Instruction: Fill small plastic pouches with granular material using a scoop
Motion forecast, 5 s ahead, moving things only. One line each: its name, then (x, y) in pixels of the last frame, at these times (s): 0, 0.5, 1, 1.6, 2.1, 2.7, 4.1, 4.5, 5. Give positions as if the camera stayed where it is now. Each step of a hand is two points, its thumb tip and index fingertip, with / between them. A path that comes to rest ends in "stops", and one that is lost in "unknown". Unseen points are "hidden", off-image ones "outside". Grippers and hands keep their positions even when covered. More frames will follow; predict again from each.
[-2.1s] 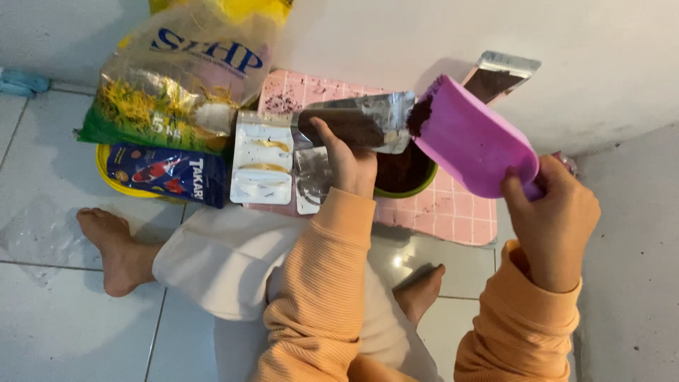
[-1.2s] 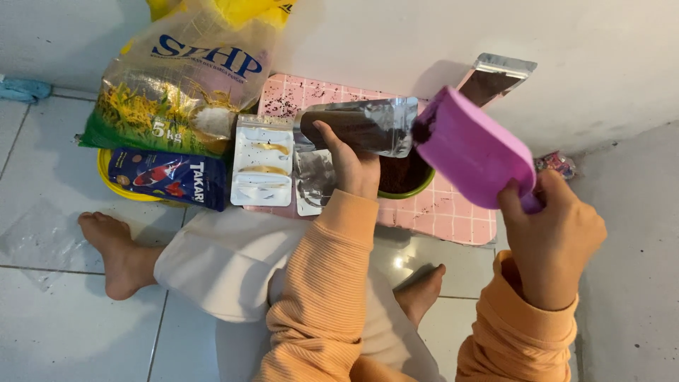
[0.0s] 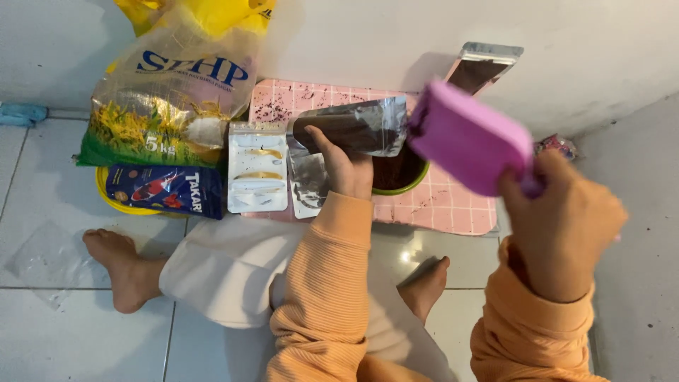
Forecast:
purple plastic scoop: (472, 141) (419, 146) (459, 143) (470, 140) (470, 136) (431, 158) (429, 166) stops
clear foil pouch of dark granules: (350, 127) (331, 123) (347, 125) (352, 127) (351, 127) (351, 127) (409, 90) (411, 89) (414, 87)
left hand: (307, 130)/(331, 108) (285, 116)/(310, 116) (303, 125)/(326, 110) (309, 127)/(332, 110) (308, 127)/(333, 109) (306, 118)/(331, 114) (393, 136)/(370, 127) (398, 135)/(376, 126) (394, 128)/(372, 131)
right hand: (514, 166)/(542, 194) (443, 143)/(463, 157) (495, 163)/(518, 184) (508, 166)/(542, 193) (510, 168)/(540, 190) (451, 152)/(471, 165) (441, 148)/(475, 111) (417, 156)/(452, 113) (449, 148)/(460, 105)

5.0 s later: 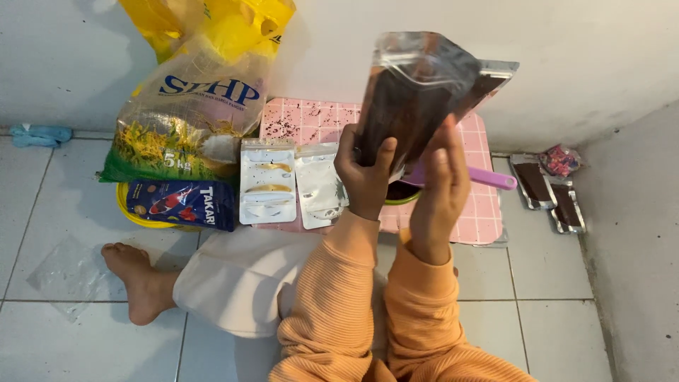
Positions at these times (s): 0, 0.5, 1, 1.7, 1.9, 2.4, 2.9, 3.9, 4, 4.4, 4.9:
purple plastic scoop: (416, 173) (416, 173) (416, 173) (416, 173) (416, 173) (417, 161) (424, 142) (424, 147) (430, 138) (414, 160) (423, 146)
clear foil pouch of dark granules: (412, 101) (433, 111) (442, 124) (404, 147) (396, 154) (342, 151) (338, 148) stops
left hand: (394, 139)/(374, 143) (407, 148)/(388, 143) (374, 124)/(400, 138) (348, 124)/(351, 128) (331, 119)/(359, 122) (287, 130)/(313, 133) (289, 137)/(305, 132) (293, 142)/(309, 133) stops
right hand: (446, 154)/(454, 115) (558, 104)/(533, 73) (396, 197)/(405, 119) (364, 168)/(419, 111) (352, 153)/(402, 132) (436, 163)/(458, 165) (462, 123)/(461, 122) (454, 116)/(454, 119) (463, 108)/(463, 109) (446, 138)/(444, 146) (454, 128)/(472, 126)

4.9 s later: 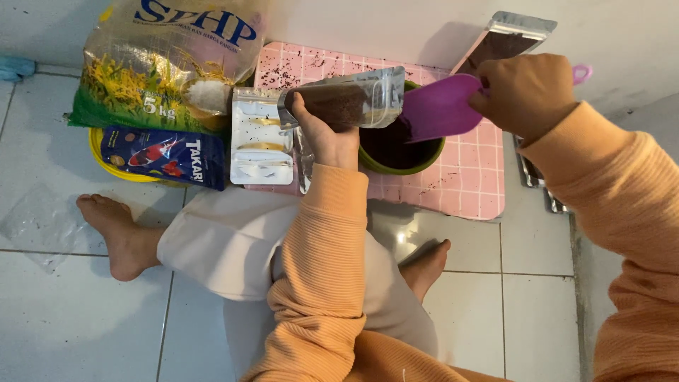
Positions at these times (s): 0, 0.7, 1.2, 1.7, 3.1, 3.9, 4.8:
purple plastic scoop: (442, 108) (445, 125) (421, 134) (483, 109) (464, 112) (455, 125) (478, 102)
left hand: (297, 93)/(313, 84) (310, 84)/(317, 85) (309, 83)/(321, 92) (311, 87)/(317, 83) (322, 90)/(326, 90) (318, 87)/(331, 96) (329, 91)/(327, 95)
right hand: (475, 91)/(495, 90) (482, 149)/(496, 155) (452, 152)/(465, 156) (522, 153)/(535, 168) (511, 140)/(515, 143) (490, 153)/(503, 157) (522, 135)/(543, 157)

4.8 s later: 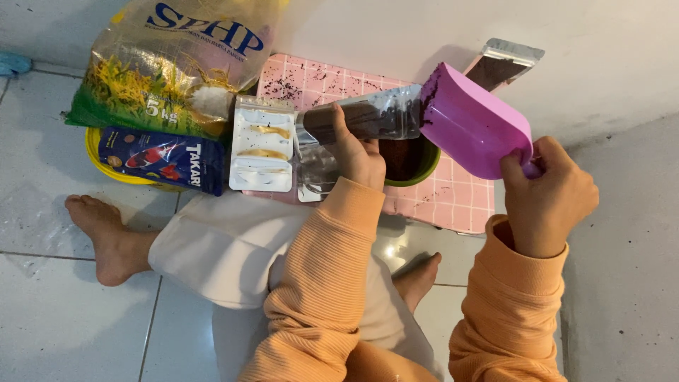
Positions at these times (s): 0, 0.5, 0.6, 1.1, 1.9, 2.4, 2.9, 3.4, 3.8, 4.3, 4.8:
purple plastic scoop: (475, 123) (472, 124) (476, 120) (465, 128) (461, 136) (423, 149) (479, 137) (482, 129) (479, 127) (486, 122) (434, 154)
left hand: (335, 106)/(331, 109) (336, 108)/(330, 123) (335, 108)/(329, 124) (326, 105)/(325, 111) (325, 97)/(335, 108) (325, 100)/(336, 109) (328, 106)/(325, 115) (334, 110)/(334, 114) (336, 108)/(329, 116) (332, 109)/(333, 115) (328, 101)/(339, 109)
right hand: (517, 155)/(536, 177) (519, 167)/(531, 180) (526, 164)/(534, 175) (506, 160)/(512, 164) (493, 163)/(505, 168) (445, 157)/(460, 156) (517, 166)/(528, 179) (517, 161)/(535, 181) (518, 160)/(531, 179) (529, 165)/(537, 178) (445, 141)/(464, 147)

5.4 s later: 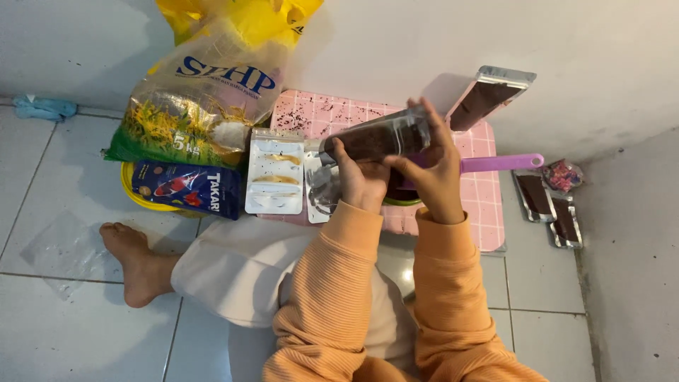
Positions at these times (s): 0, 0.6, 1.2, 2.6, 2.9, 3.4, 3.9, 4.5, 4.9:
clear foil pouch of dark granules: (377, 137) (394, 126) (479, 128) (439, 100) (419, 91) (411, 91) (451, 109) (447, 109) (444, 108)
left hand: (336, 131)/(363, 131) (350, 104)/(383, 106) (424, 170)/(423, 149) (414, 150)/(401, 127) (402, 143)/(383, 119) (395, 143)/(380, 123) (404, 148)/(400, 138) (403, 148)/(396, 141) (400, 147)/(394, 139)
right hand: (383, 159)/(427, 97) (371, 148)/(411, 95) (506, 163)/(550, 62) (533, 185)/(572, 146) (466, 164)/(466, 99) (449, 161)/(487, 119) (432, 142)/(441, 145) (481, 142)/(451, 169) (438, 140)/(457, 115)

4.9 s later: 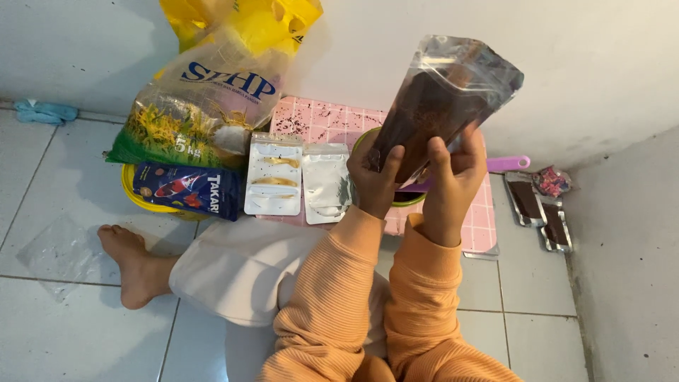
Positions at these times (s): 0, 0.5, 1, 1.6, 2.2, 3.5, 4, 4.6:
purple plastic scoop: (422, 180) (422, 180) (422, 180) (422, 180) (422, 180) (428, 168) (414, 174) (467, 159)
clear foil pouch of dark granules: (443, 108) (412, 97) (427, 105) (432, 119) (465, 105) (362, 138) (360, 137) (368, 140)
left hand: (402, 145)/(396, 138) (371, 127)/(383, 133) (373, 133)/(385, 148) (409, 136)/(418, 155) (363, 120)/(406, 133) (314, 145)/(332, 137) (315, 138)/(335, 140) (322, 142)/(340, 140)
right hand: (438, 137)/(456, 114) (454, 166)/(456, 110) (483, 155)/(459, 101) (432, 187)/(454, 100) (410, 135)/(467, 98) (475, 181)/(490, 184) (440, 209)/(455, 191) (494, 212)/(511, 212)

